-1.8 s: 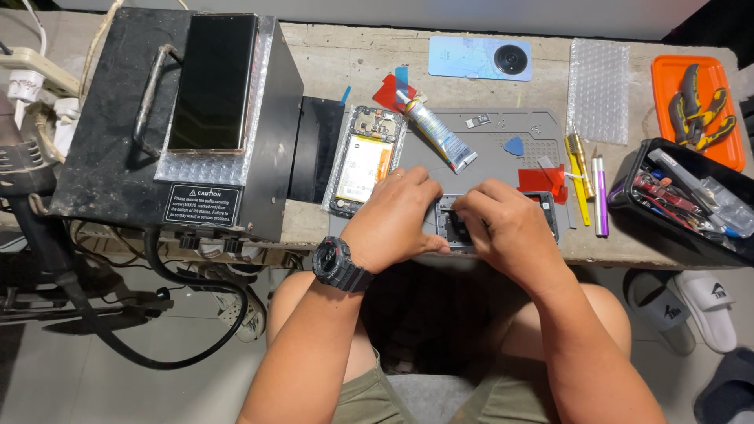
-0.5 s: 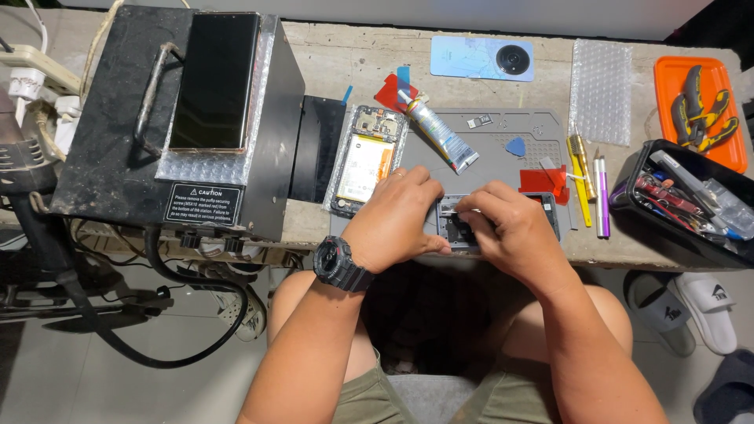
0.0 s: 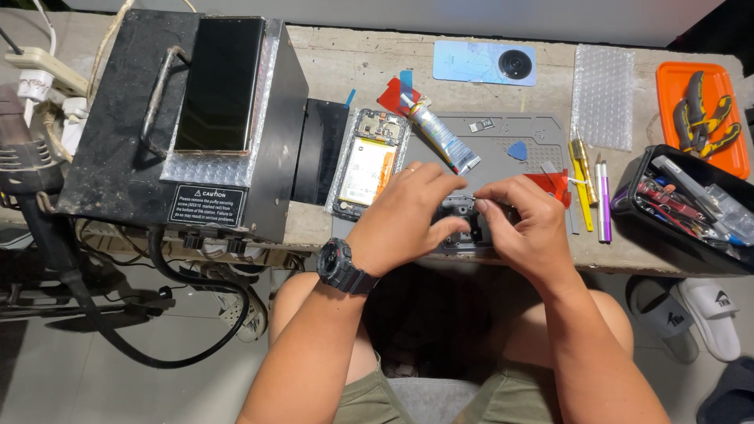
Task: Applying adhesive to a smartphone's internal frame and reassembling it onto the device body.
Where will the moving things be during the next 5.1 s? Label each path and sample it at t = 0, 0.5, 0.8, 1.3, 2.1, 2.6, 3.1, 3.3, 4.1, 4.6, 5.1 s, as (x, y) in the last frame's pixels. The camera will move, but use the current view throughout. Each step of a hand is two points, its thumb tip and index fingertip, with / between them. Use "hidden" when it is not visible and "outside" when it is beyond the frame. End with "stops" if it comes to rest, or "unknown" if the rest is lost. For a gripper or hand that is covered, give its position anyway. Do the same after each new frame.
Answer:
small metal tweezers: (478, 199) (478, 201) (482, 198) (486, 191) (480, 206) (478, 206) (475, 206) (475, 206) (468, 204) (496, 198) (482, 200)
left hand: (465, 227)/(462, 183) (468, 193)/(456, 198) (466, 182)/(446, 194) (449, 175)/(435, 189) (444, 187)/(433, 192) (442, 187)/(433, 194) (432, 186)/(442, 176) (434, 194)/(439, 179) (452, 248)/(436, 201) (458, 248)/(445, 193) (461, 250)/(448, 199)
right hand: (481, 200)/(476, 196) (480, 201)/(469, 193) (493, 199)/(481, 196) (491, 198)/(488, 185) (482, 208)/(475, 196) (481, 209)/(474, 200) (482, 209)/(471, 203) (483, 210)/(472, 205) (476, 208)/(466, 207) (505, 201)/(496, 197) (491, 204)/(481, 204)

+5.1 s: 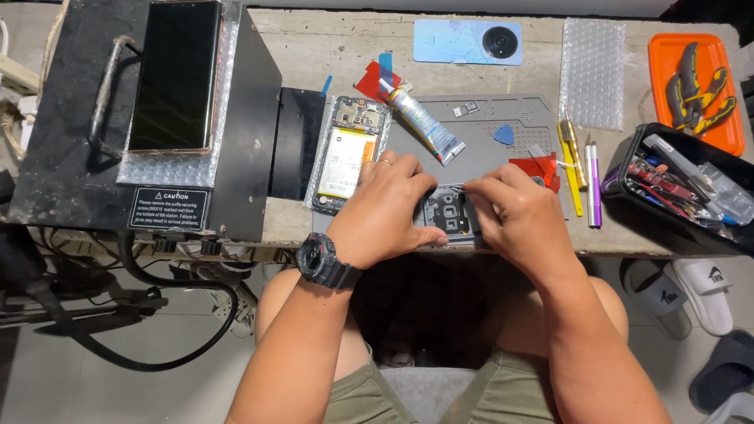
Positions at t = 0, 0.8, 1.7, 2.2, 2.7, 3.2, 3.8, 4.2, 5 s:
left hand: (446, 241)/(432, 188) (445, 242)/(432, 189) (445, 242)/(432, 191) (447, 242)/(435, 193) (447, 243)/(434, 196) (447, 242)/(435, 196) (446, 242)/(434, 195) (446, 209)/(438, 186) (438, 183)/(442, 184)
right hand: (476, 192)/(465, 192) (472, 191)/(462, 201) (463, 193)/(456, 202) (478, 194)/(467, 196) (474, 197)/(462, 199) (472, 199)/(458, 199) (468, 193)/(454, 194) (465, 193)/(456, 192) (461, 191)/(455, 189)

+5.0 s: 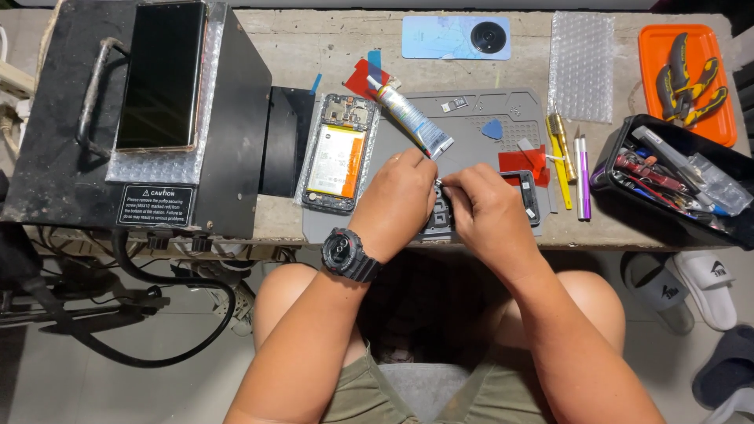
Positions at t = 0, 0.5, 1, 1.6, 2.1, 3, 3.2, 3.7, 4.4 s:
small metal tweezers: (445, 184) (449, 186) (452, 185) (454, 184) stops
right hand: (449, 185)/(444, 183) (453, 192)/(445, 181) (457, 189)/(450, 184) (460, 186)/(454, 182) (459, 183)/(452, 179) (464, 192)/(458, 183) stops

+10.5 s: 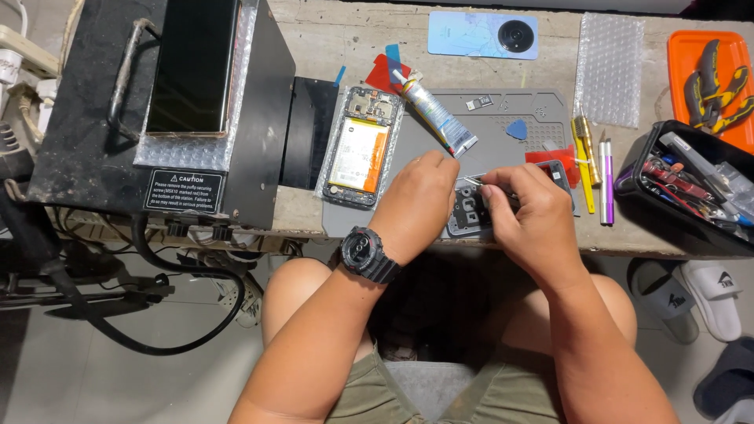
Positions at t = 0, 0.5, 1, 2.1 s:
dark smartphone internal frame: (507, 199) (509, 173) (496, 170) (496, 169)
small metal tweezers: (484, 184) (469, 185) (464, 184) (458, 184)
right hand: (488, 186)/(485, 180) (475, 189)/(470, 180) (469, 187)/(466, 179) (466, 186)/(460, 182)

